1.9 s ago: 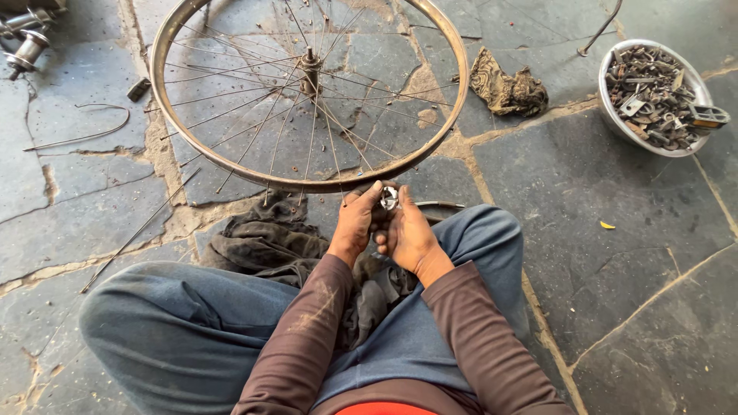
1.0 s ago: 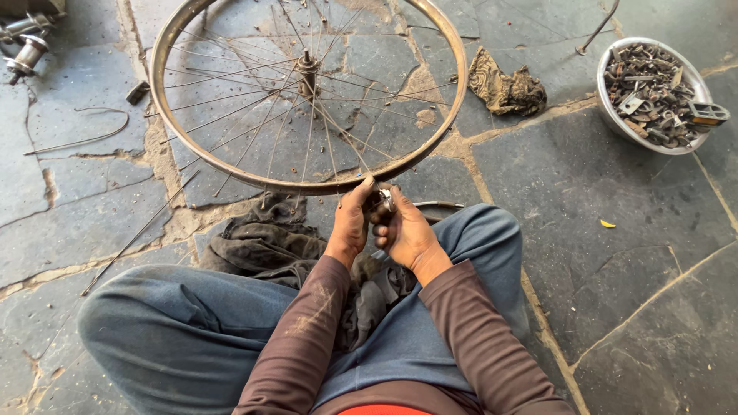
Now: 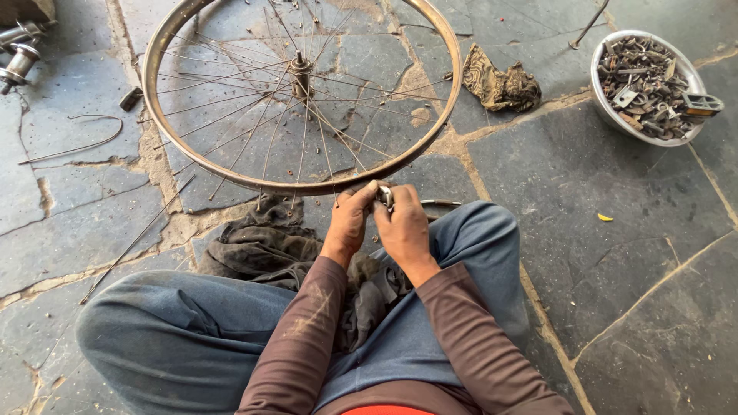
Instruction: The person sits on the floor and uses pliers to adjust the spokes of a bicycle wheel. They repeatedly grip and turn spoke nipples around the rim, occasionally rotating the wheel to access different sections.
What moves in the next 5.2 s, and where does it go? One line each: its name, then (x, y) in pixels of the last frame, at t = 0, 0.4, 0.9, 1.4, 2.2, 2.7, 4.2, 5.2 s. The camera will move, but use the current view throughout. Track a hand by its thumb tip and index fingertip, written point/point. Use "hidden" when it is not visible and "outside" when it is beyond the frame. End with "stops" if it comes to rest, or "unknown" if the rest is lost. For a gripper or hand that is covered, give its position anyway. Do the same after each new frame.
left hand: (373, 182)/(387, 186) (366, 183)/(385, 189) (370, 188)/(383, 192) (371, 184)/(383, 188) (367, 182)/(388, 189) (353, 174)/(380, 185) stops
right hand: (377, 203)/(389, 197) (378, 196)/(377, 209) (399, 188)/(371, 203) (396, 190)/(379, 203) (378, 202)/(392, 198) (400, 183)/(377, 211) (380, 205)/(389, 195) (379, 204)/(393, 198)

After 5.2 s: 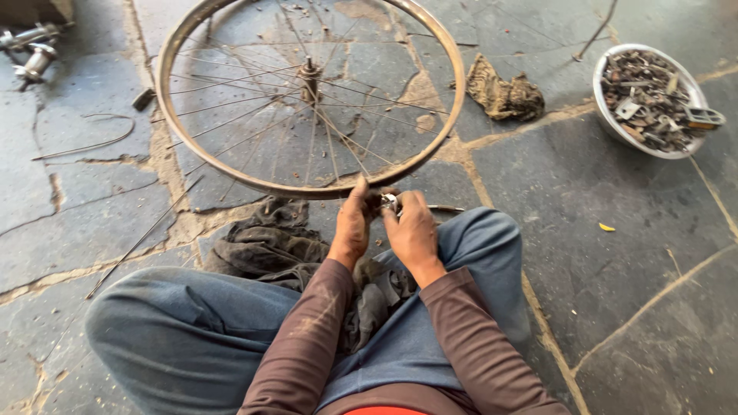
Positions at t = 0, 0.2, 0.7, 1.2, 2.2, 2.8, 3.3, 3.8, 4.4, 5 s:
round silver spoke wrench: (391, 204) (389, 202) (387, 203) (388, 203) (390, 204) (391, 201) (367, 207) (367, 205) (371, 205) (366, 199)
left hand: (358, 179)/(387, 189) (359, 179)/(389, 189) (358, 180)/(388, 189) (357, 180)/(389, 190) (358, 181)/(387, 190) (357, 181)/(387, 189) (348, 187)/(369, 187) (353, 201)/(364, 191) (348, 189)/(361, 189) (344, 188)/(367, 188)
right hand: (383, 208)/(397, 203) (380, 205)/(394, 199) (381, 211)/(393, 202) (383, 203)/(379, 209) (381, 211)/(380, 207) (384, 208)/(379, 196) (374, 201)/(373, 209) (361, 212)/(363, 206) (363, 212)/(374, 189) (371, 201)/(366, 205)

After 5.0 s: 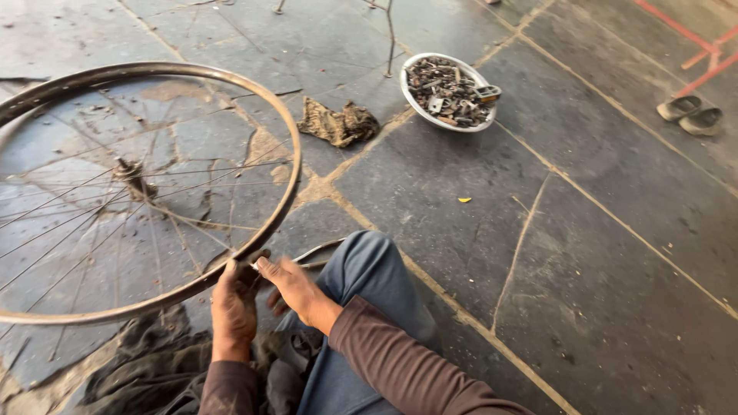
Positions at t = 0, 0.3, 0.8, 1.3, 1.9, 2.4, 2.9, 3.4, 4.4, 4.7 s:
round silver spoke wrench: (257, 266) (254, 273) (261, 266) (271, 265) (280, 259) (286, 262) (299, 238) (285, 252) stops
left hand: (229, 266)/(254, 255) (227, 264)/(254, 254) (229, 264)/(251, 253) (243, 260)/(257, 257) (248, 254)/(265, 261) (246, 252)/(269, 247) (231, 260)/(264, 267) (220, 266)/(255, 269) stops
right hand: (261, 267)/(260, 271) (246, 287)/(261, 270) (261, 275)/(267, 261) (265, 274)/(268, 259) (284, 263)/(276, 258) (292, 249)/(285, 255) (300, 237)/(296, 234) (285, 239)/(282, 247) (290, 246)/(291, 243) (286, 251)/(289, 246)

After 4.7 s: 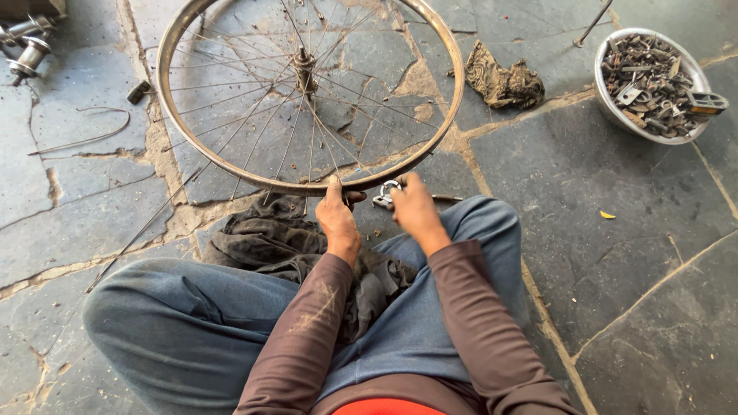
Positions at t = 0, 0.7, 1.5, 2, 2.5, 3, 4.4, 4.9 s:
rusty spoked bicycle wheel: (307, 74) (310, 75) (307, 76) (308, 78) (308, 76) (309, 76) (322, 85) (328, 85)
left hand: (331, 179)/(357, 194) (379, 187)/(390, 185) (367, 181)/(383, 185) (371, 185)/(380, 190) (372, 185)/(387, 183) (372, 192)/(380, 191) (382, 180)/(390, 186) (391, 185)/(399, 191)
right hand: (393, 189)/(396, 185) (396, 183)/(398, 179) (385, 186)/(388, 195) (383, 202)/(387, 195) (384, 193)/(386, 203) (379, 201)/(388, 197) (393, 200)/(389, 196) (400, 184)/(405, 195)

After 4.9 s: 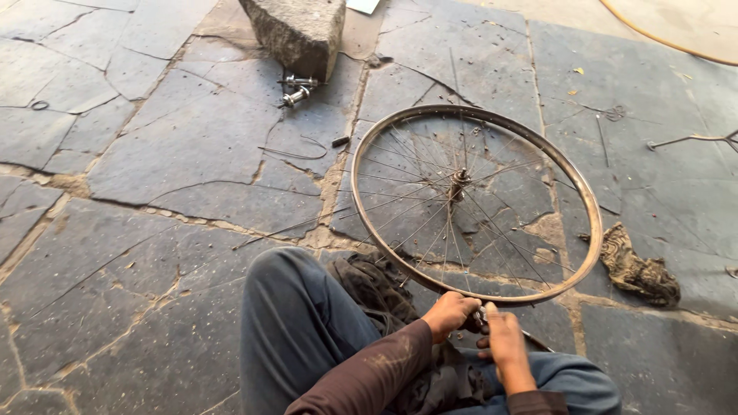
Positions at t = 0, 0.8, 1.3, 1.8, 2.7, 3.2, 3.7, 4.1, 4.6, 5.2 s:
rusty spoked bicycle wheel: (465, 195) (453, 184) (454, 184) (452, 181) (455, 171) (451, 171) (443, 168) (426, 158) stops
round silver spoke wrench: (482, 315) (465, 303) (464, 297) (462, 298) (482, 316) (474, 306) (475, 307) (483, 305) (471, 312) (451, 272)
left hand: (478, 301)/(482, 310) (459, 288)/(467, 297) (459, 289)/(471, 296) (452, 287)/(449, 302) (459, 263)/(482, 277) (463, 290)/(470, 288) (436, 265)/(443, 280) (394, 246)/(399, 255) (425, 256)/(433, 264) (423, 247)/(429, 253)
right hand: (488, 304)/(486, 317) (465, 302)/(459, 312) (477, 300)/(461, 312) (481, 293)/(453, 304) (482, 314)/(478, 312) (477, 311)/(474, 300) (482, 304)/(475, 303) (487, 302)/(484, 296) (484, 289)/(474, 302) (445, 265)/(453, 268)

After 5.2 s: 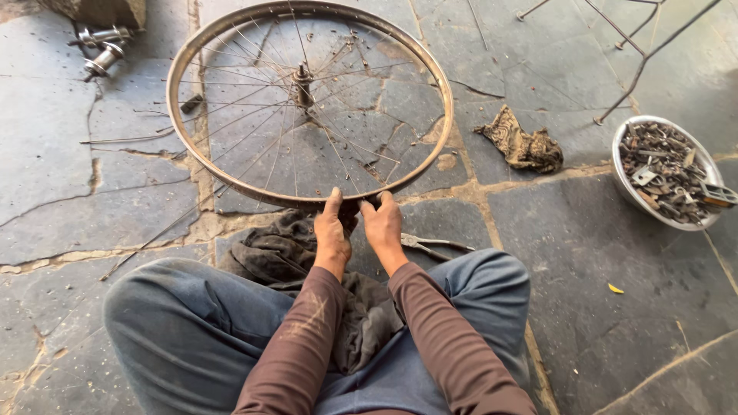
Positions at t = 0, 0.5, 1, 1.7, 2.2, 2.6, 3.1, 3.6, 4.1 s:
rusty spoked bicycle wheel: (306, 93) (309, 96) (302, 93) (306, 100) (316, 108) (300, 103) stops
round silver spoke wrench: (371, 206) (368, 219) (386, 208) (396, 210) (402, 218) (406, 217) (410, 215) (414, 214) (403, 201)
left hand: (335, 192)/(343, 195) (336, 194)/(351, 196) (313, 189)/(331, 191) (315, 187)/(339, 184) (336, 191)/(344, 180) (296, 198)/(299, 202) (294, 196)/(301, 199) (288, 196)/(298, 198) (301, 205)/(310, 211)
right hand: (364, 202)/(372, 201) (367, 203)/(366, 208) (398, 189)/(387, 200) (411, 172)/(391, 187) (413, 181)/(402, 193) (353, 215)/(350, 228) (357, 214)/(356, 221) (417, 193)/(413, 195) (407, 194)/(404, 190)

